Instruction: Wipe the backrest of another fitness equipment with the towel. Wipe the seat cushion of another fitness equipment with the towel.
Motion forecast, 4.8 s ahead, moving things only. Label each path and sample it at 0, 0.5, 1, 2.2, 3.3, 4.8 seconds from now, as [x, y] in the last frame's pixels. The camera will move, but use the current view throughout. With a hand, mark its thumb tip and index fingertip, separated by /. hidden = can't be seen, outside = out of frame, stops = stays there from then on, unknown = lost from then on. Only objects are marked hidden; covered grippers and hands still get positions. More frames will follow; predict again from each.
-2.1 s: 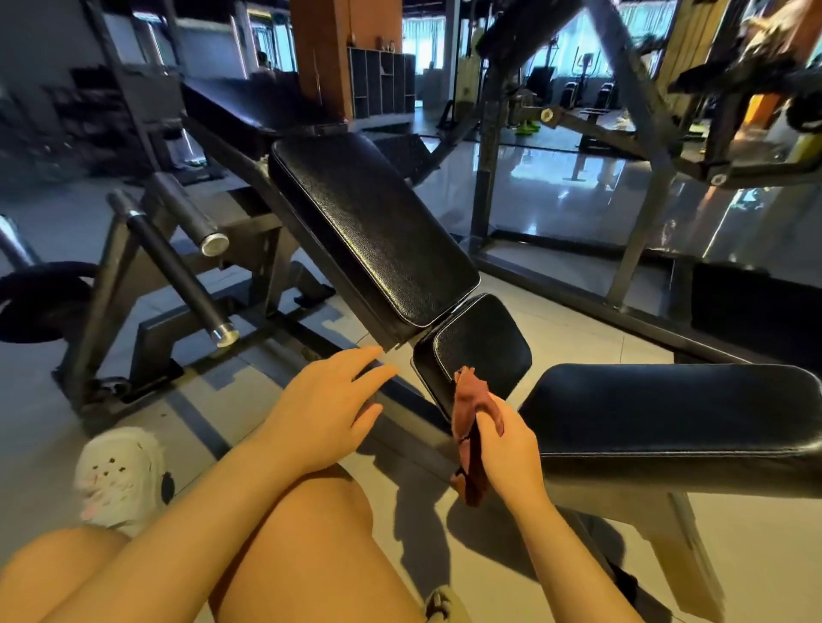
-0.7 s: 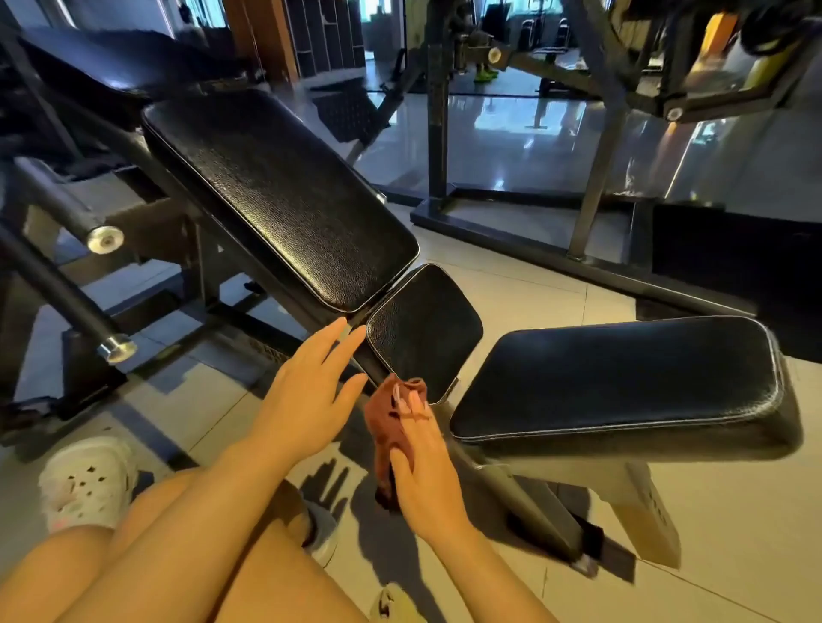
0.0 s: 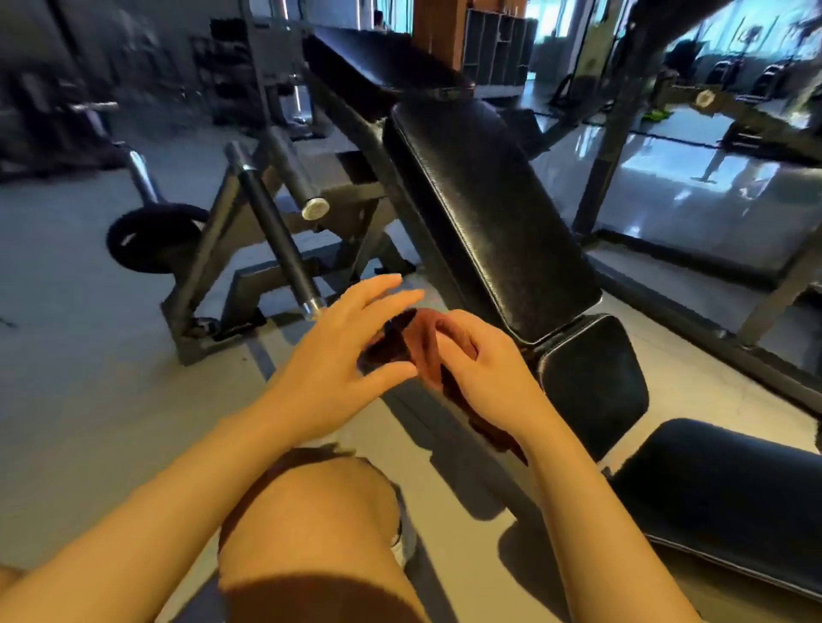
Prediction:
reddish-brown towel: [430, 353] [75, 351] outside outside hidden hidden
left hand: [423, 363]/[427, 289] [41, 330]/[50, 325] outside unknown
right hand: [429, 332]/[413, 332] [58, 335]/[86, 336] outside outside unknown

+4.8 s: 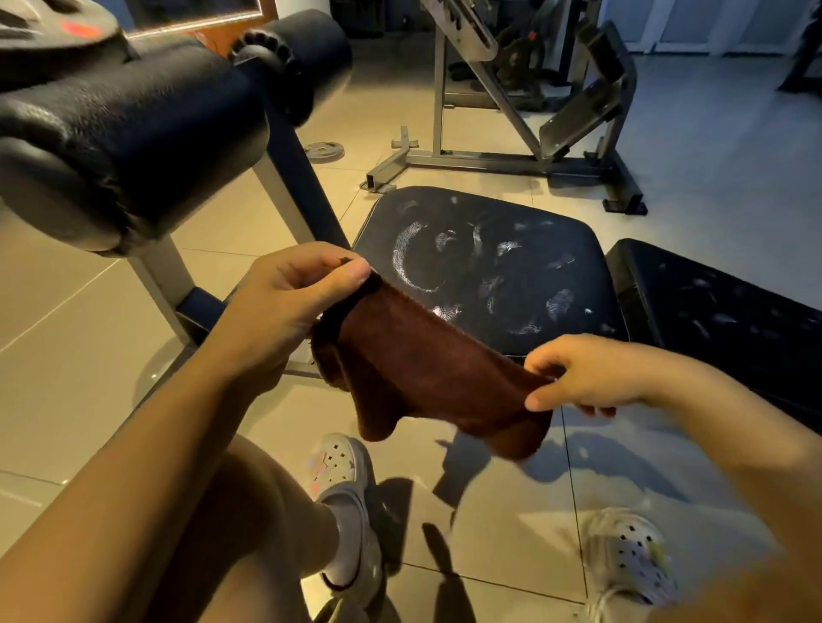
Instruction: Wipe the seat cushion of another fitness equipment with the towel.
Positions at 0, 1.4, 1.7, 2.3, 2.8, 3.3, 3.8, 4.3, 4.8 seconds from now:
reddish-brown towel: [424, 366] [477, 385] [496, 380] [563, 365] [579, 380] [521, 388] [385, 398] [390, 319] [394, 313]
left hand: [364, 256]/[378, 271] [481, 291]/[507, 316] [482, 286]/[502, 296] [503, 365]/[504, 334] [512, 363]/[530, 347] [452, 346]/[476, 344] [357, 354]/[376, 355] [387, 294]/[398, 278] [414, 268]/[403, 240]
right hand: [523, 402]/[528, 401] [473, 286]/[472, 297] [502, 303]/[478, 277] [582, 267]/[586, 234] [634, 279]/[647, 253] [588, 324]/[561, 312] [391, 264]/[364, 273] [408, 278]/[402, 256] [423, 295]/[415, 281]

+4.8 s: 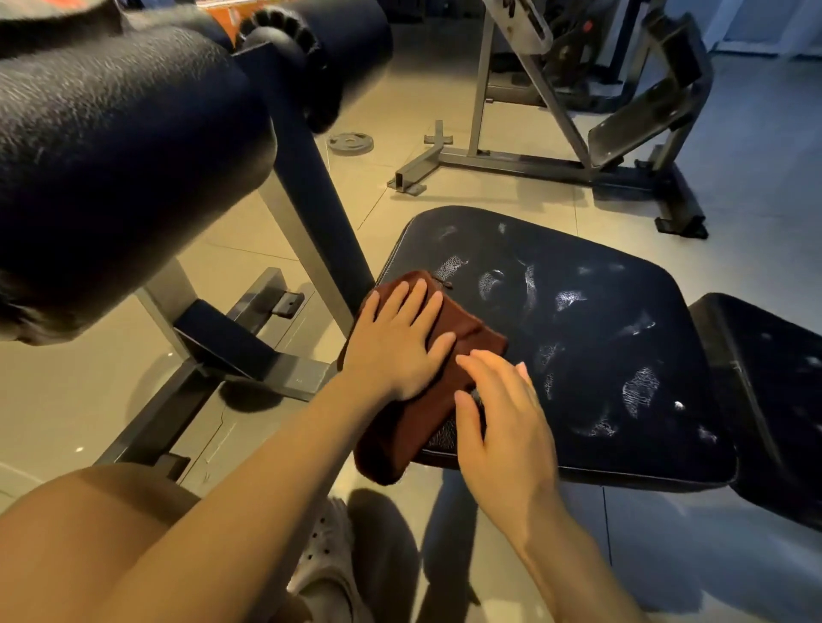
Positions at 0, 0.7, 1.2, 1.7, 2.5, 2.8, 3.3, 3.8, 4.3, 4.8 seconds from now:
reddish-brown towel: [421, 379] [433, 395] [431, 372] [411, 393] [464, 402] [595, 425] [477, 436] [592, 445] [503, 418] [448, 418]
left hand: [451, 326]/[439, 284] [476, 352]/[449, 304] [384, 294]/[391, 284] [359, 287]/[372, 283] [425, 307]/[430, 293] [432, 319]/[425, 313] [426, 317]/[435, 321] [426, 322]/[436, 327] [422, 318]/[434, 309] [424, 304]/[440, 292]
right hand: [466, 385]/[454, 354] [489, 392]/[497, 350] [431, 306]/[463, 278] [368, 396]/[390, 351] [446, 371]/[471, 334] [643, 384]/[684, 363] [454, 423]/[475, 370] [615, 399]/[621, 366] [473, 372]/[483, 330] [435, 388]/[459, 366]

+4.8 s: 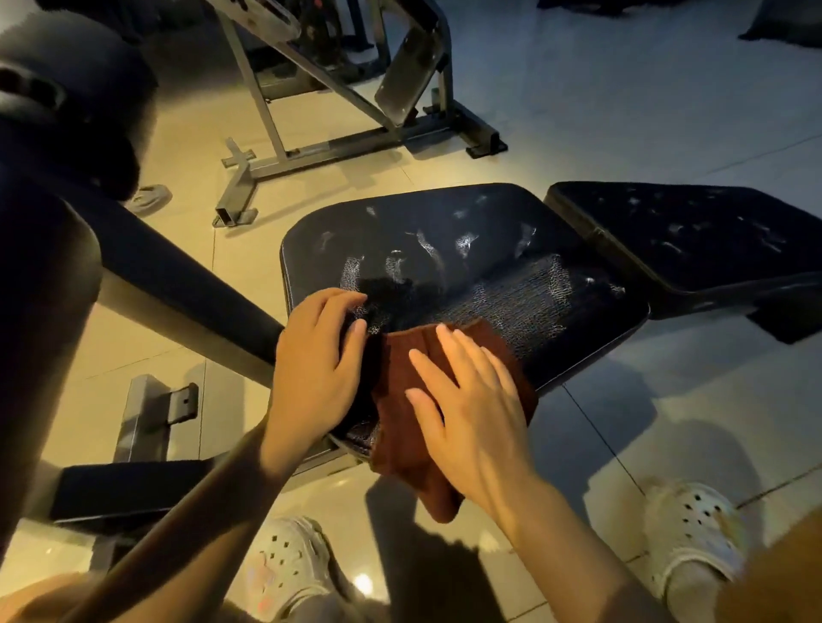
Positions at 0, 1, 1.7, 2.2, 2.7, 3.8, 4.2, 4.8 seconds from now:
reddish-brown towel: [441, 405] [384, 466] [452, 452] [479, 417] [446, 429] [518, 433] [571, 353] [561, 347]
left hand: [358, 318]/[362, 298] [332, 403]/[357, 356] [377, 358]/[394, 312] [371, 351]/[391, 314] [399, 374]/[420, 342] [401, 383]/[417, 345] [397, 382]/[413, 344] [412, 382]/[424, 340]
right hand: [415, 387]/[419, 353] [358, 446]/[420, 430] [488, 414]/[533, 409] [531, 380]/[574, 381] [499, 395]/[545, 399] [530, 367]/[572, 375] [614, 293]/[654, 321] [613, 316]/[647, 326]

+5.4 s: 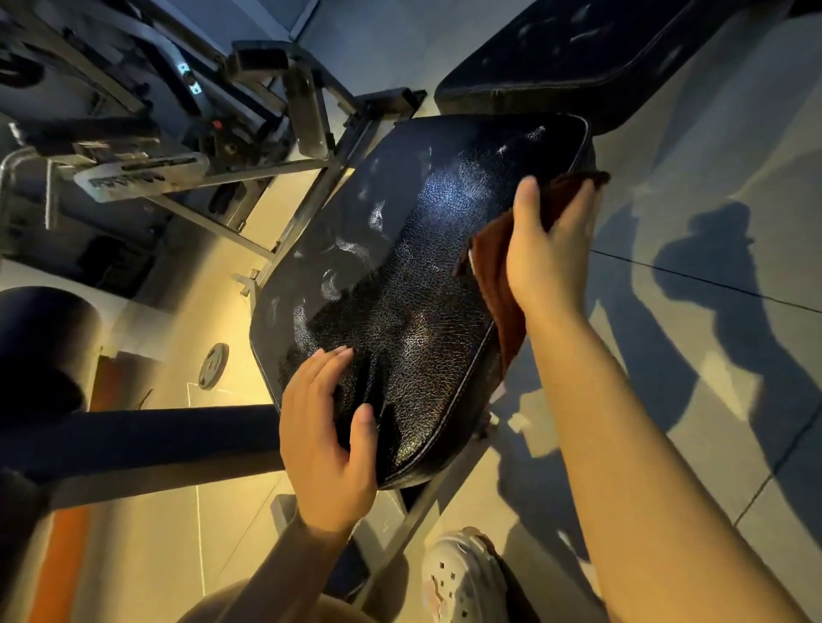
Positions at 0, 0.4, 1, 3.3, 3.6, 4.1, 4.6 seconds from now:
reddish-brown towel: [520, 263] [519, 377] [530, 394] [487, 490] [453, 511] [500, 447] [446, 486]
left hand: [359, 393]/[350, 346] [362, 390]/[353, 343] [364, 390]/[362, 346] [278, 450]/[307, 406] [235, 483]/[263, 420] [264, 505]/[285, 443] [263, 496]/[281, 439]
right hand: [527, 180]/[590, 176] [458, 293]/[539, 261] [456, 325]/[524, 277] [443, 422]/[486, 374] [413, 446]/[461, 391] [473, 374]/[499, 331] [412, 428]/[467, 386]

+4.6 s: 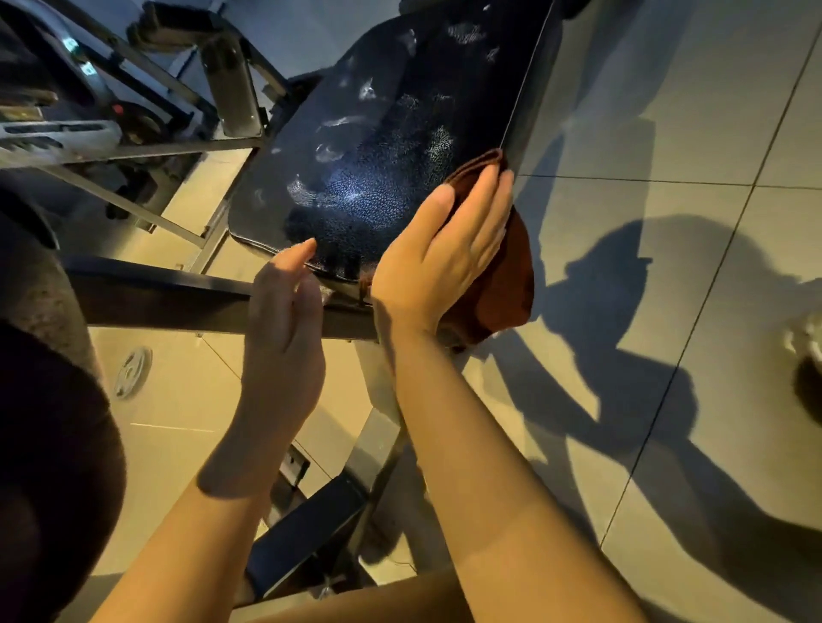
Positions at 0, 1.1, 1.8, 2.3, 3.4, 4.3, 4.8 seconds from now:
reddish-brown towel: [488, 263] [511, 144] [539, 131] [540, 165] [488, 164] [446, 185] [445, 186]
left hand: [315, 280]/[316, 250] [380, 185]/[371, 166] [381, 199]/[370, 170] [390, 193]/[372, 176] [359, 198]/[348, 177] [328, 181]/[306, 173] [286, 223]/[272, 210]
right hand: [463, 186]/[499, 165] [514, 63]/[546, 50] [512, 54]/[548, 28] [500, 96]/[535, 82] [407, 212]/[411, 205] [403, 195]/[366, 174] [358, 231]/[327, 214]

